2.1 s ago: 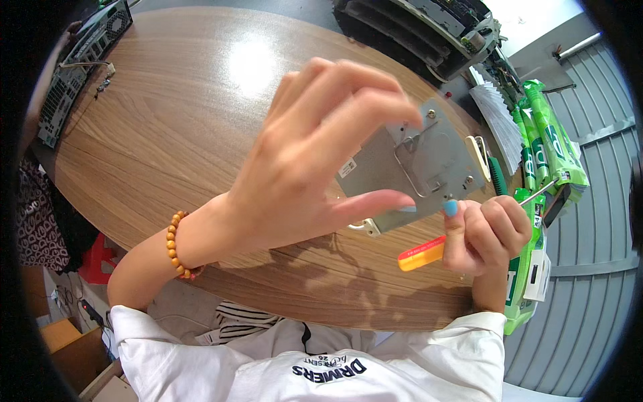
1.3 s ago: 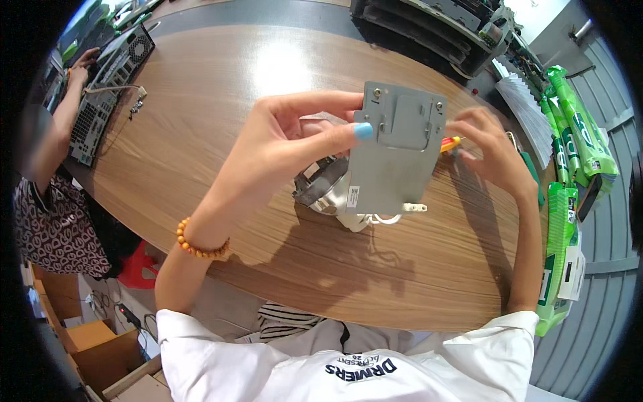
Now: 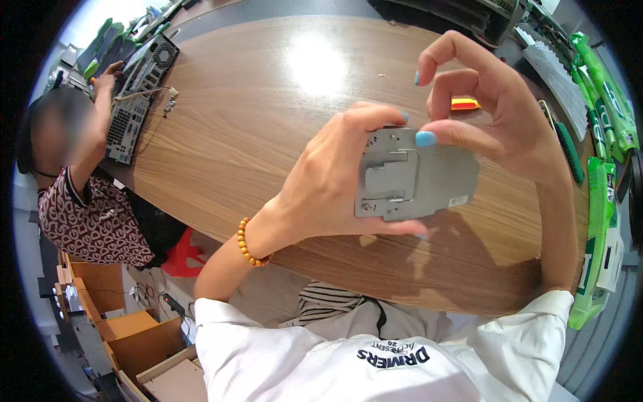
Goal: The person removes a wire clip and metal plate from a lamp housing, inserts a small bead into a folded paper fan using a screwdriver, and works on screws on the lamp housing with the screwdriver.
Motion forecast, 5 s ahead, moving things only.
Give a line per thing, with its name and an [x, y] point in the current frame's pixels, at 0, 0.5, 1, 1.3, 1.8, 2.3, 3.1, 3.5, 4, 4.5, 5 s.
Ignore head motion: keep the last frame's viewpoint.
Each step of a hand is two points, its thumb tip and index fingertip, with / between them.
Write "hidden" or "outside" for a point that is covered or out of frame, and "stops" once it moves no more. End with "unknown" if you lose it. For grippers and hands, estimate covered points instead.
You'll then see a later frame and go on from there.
gray metal plate: [414, 176] [381, 171] [368, 163] [375, 154] [391, 150] [388, 151] [365, 153] [364, 154] [346, 122] [254, 43] [265, 57]
projector lamp bulb in housing: hidden hidden hidden hidden hidden hidden hidden hidden [370, 184] [319, 36] [329, 24]
bent wire clip: [416, 175] [393, 167] [375, 146] [376, 156] [375, 168] [374, 158] [379, 133] [374, 125] [423, 110] [462, 33] [408, 72]
left hand: [415, 228]/[401, 115] [396, 201]/[356, 113] [390, 188]/[334, 112] [400, 181]/[342, 119] [399, 179]/[355, 135] [403, 176]/[357, 132] [383, 187]/[328, 112] [386, 190]/[331, 110] [375, 156]/[315, 87] [270, 49]/[232, 33] [393, 92]/[392, 74]
right hand: [426, 139]/[422, 93] [413, 145]/[388, 119] [399, 158]/[383, 127] [400, 170]/[393, 149] [392, 175]/[386, 179] [389, 155]/[386, 179] [387, 129]/[379, 159] [388, 125]/[382, 146] [428, 90]/[419, 102] [472, 28]/[460, 30] [418, 57]/[413, 60]

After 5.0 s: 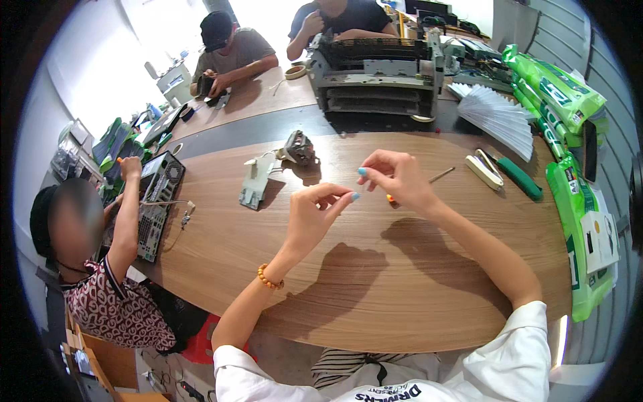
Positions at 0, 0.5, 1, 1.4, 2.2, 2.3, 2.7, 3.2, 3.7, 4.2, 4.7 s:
yellow and red screwdriver: [410, 193] [410, 193] [410, 193] [410, 193] [402, 192] [371, 217] [352, 224] [349, 225] [359, 222] [394, 216] [391, 231]
bent wire clip: [359, 184] [356, 195] [356, 212] [360, 214] [336, 230] [335, 230] [334, 235] [335, 238] [337, 235] [344, 238] [340, 241]
left hand: [352, 202]/[349, 188] [344, 203]/[346, 199] [344, 210]/[336, 215] [350, 216]/[340, 220] [327, 230]/[323, 229] [327, 234]/[323, 232] [335, 237]/[330, 234] [336, 244]/[332, 241] [334, 241]/[330, 236] [335, 243]/[335, 231] [309, 249]/[309, 235]
right hand: [363, 170]/[362, 172] [358, 183]/[367, 181] [369, 208]/[372, 205] [369, 209]/[382, 206] [402, 204]/[394, 189] [379, 224]/[370, 212] [360, 227]/[349, 216] [353, 228]/[346, 220] [351, 224]/[343, 217] [395, 220]/[387, 212] [391, 237]/[383, 227]

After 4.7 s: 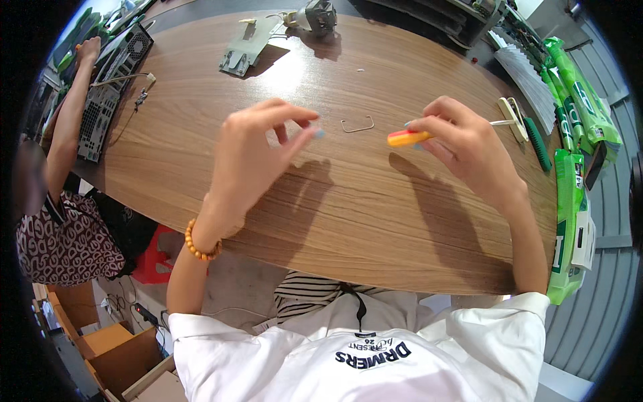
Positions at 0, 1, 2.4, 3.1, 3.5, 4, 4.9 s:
yellow and red screwdriver: [424, 135] [403, 101] [384, 83] [393, 85] [402, 93] [436, 74] [406, 79]
left hand: [310, 133]/[316, 113] [342, 156]/[348, 139] [349, 170]/[350, 134] [339, 150]/[340, 123] [338, 133]/[339, 116] [330, 123]/[328, 111] [325, 127]/[333, 112]
right hand: [424, 142]/[418, 127] [416, 49]/[410, 93] [374, 40]/[393, 91] [381, 45]/[397, 94] [388, 54]/[398, 106] [422, 31]/[427, 85] [396, 34]/[401, 90]

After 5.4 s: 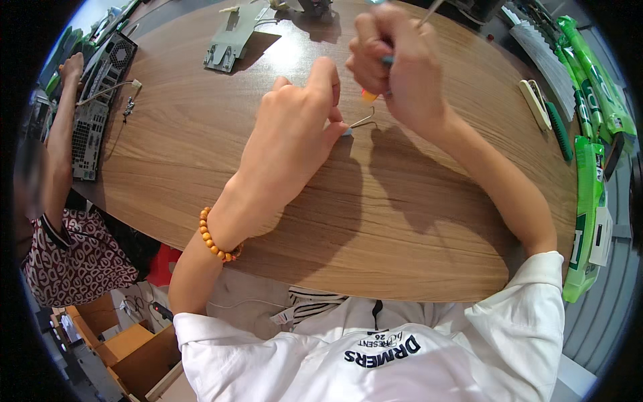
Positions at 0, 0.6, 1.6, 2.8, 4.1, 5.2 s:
yellow and red screwdriver: [402, 52] [412, 53] [408, 54] [437, 63] [426, 87] [451, 81]
bent wire clip: [361, 121] [360, 117] [361, 115] [372, 132] [373, 127] [376, 120]
left hand: [339, 121]/[329, 96] [344, 121]/[338, 100] [343, 123]/[339, 99] [347, 130]/[345, 126] [345, 131]/[345, 124] [340, 130]/[346, 121]
right hand: [380, 1]/[391, 57] [372, 11]/[391, 67] outside/[400, 58] [424, 0]/[438, 62] [407, 31]/[422, 103] [428, 10]/[447, 89]

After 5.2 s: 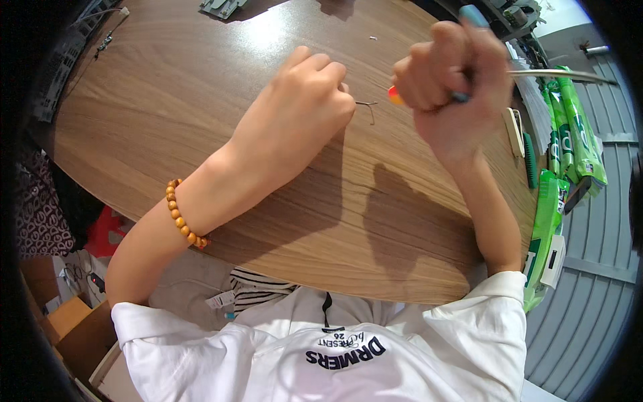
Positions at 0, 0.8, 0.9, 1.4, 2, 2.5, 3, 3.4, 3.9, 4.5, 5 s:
yellow and red screwdriver: [467, 80] [421, 84] [421, 87] [432, 90] [420, 84] [419, 98] [394, 84] [395, 44] [448, 34] stops
gray metal plate: [225, 5] [225, 5] [225, 5] [225, 5] [225, 5] outside [259, 26] [267, 37] [274, 49] [273, 51] [273, 54]
left hand: [323, 106]/[332, 97] [143, 244]/[132, 230] [151, 222]/[131, 201] [162, 233]/[148, 208] [208, 17]/outside [261, 3]/outside outside outside [304, 11]/[309, 3] [303, 16]/[307, 8] [304, 18]/[307, 12]
right hand: [470, 13]/[459, 87] [430, 33]/[432, 76] [431, 36]/[429, 83] [431, 42]/[429, 100] [409, 37]/[406, 97] [401, 55]/[397, 114] [379, 47]/[375, 61] [398, 56]/[382, 27] [456, 47]/[458, 30] [447, 43]/[453, 27] [447, 35]/[447, 25]

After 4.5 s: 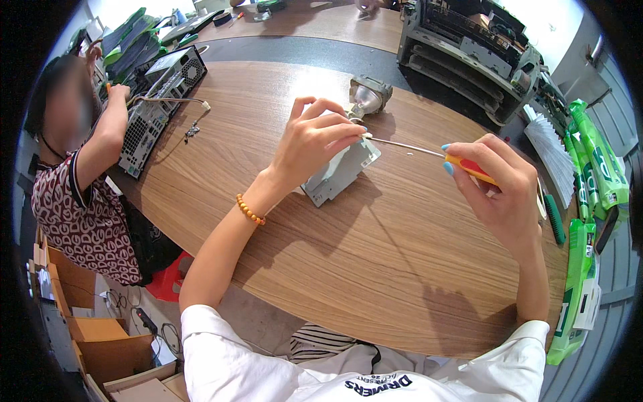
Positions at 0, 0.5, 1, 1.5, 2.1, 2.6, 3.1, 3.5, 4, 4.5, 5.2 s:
yellow and red screwdriver: [450, 158] [459, 144] [439, 165] [435, 180] [445, 167] [439, 178] [445, 167] [443, 166] [444, 176] [439, 157] [442, 213]
gray metal plate: [340, 169] [339, 171] [343, 174] [349, 177] [357, 176] [357, 176] [346, 172] [344, 171] [351, 172] [354, 170] [345, 173]
left hand: [359, 141]/[361, 135] [359, 143]/[361, 137] [355, 147]/[366, 139] [362, 151]/[367, 148] [366, 153]/[372, 153] [365, 154]/[371, 153] [364, 147]/[368, 142] [360, 147]/[367, 139] [364, 148]/[372, 143] [367, 148]/[375, 142] [362, 155]/[375, 146]
right hand: [454, 165]/[456, 153] [459, 149]/[458, 140] [456, 182]/[440, 162] [435, 183]/[434, 174] [441, 170]/[444, 173] [435, 179]/[445, 186] [447, 174]/[448, 166] [453, 179]/[454, 165] [452, 174]/[453, 194] [436, 160]/[447, 152] [444, 211]/[439, 229]

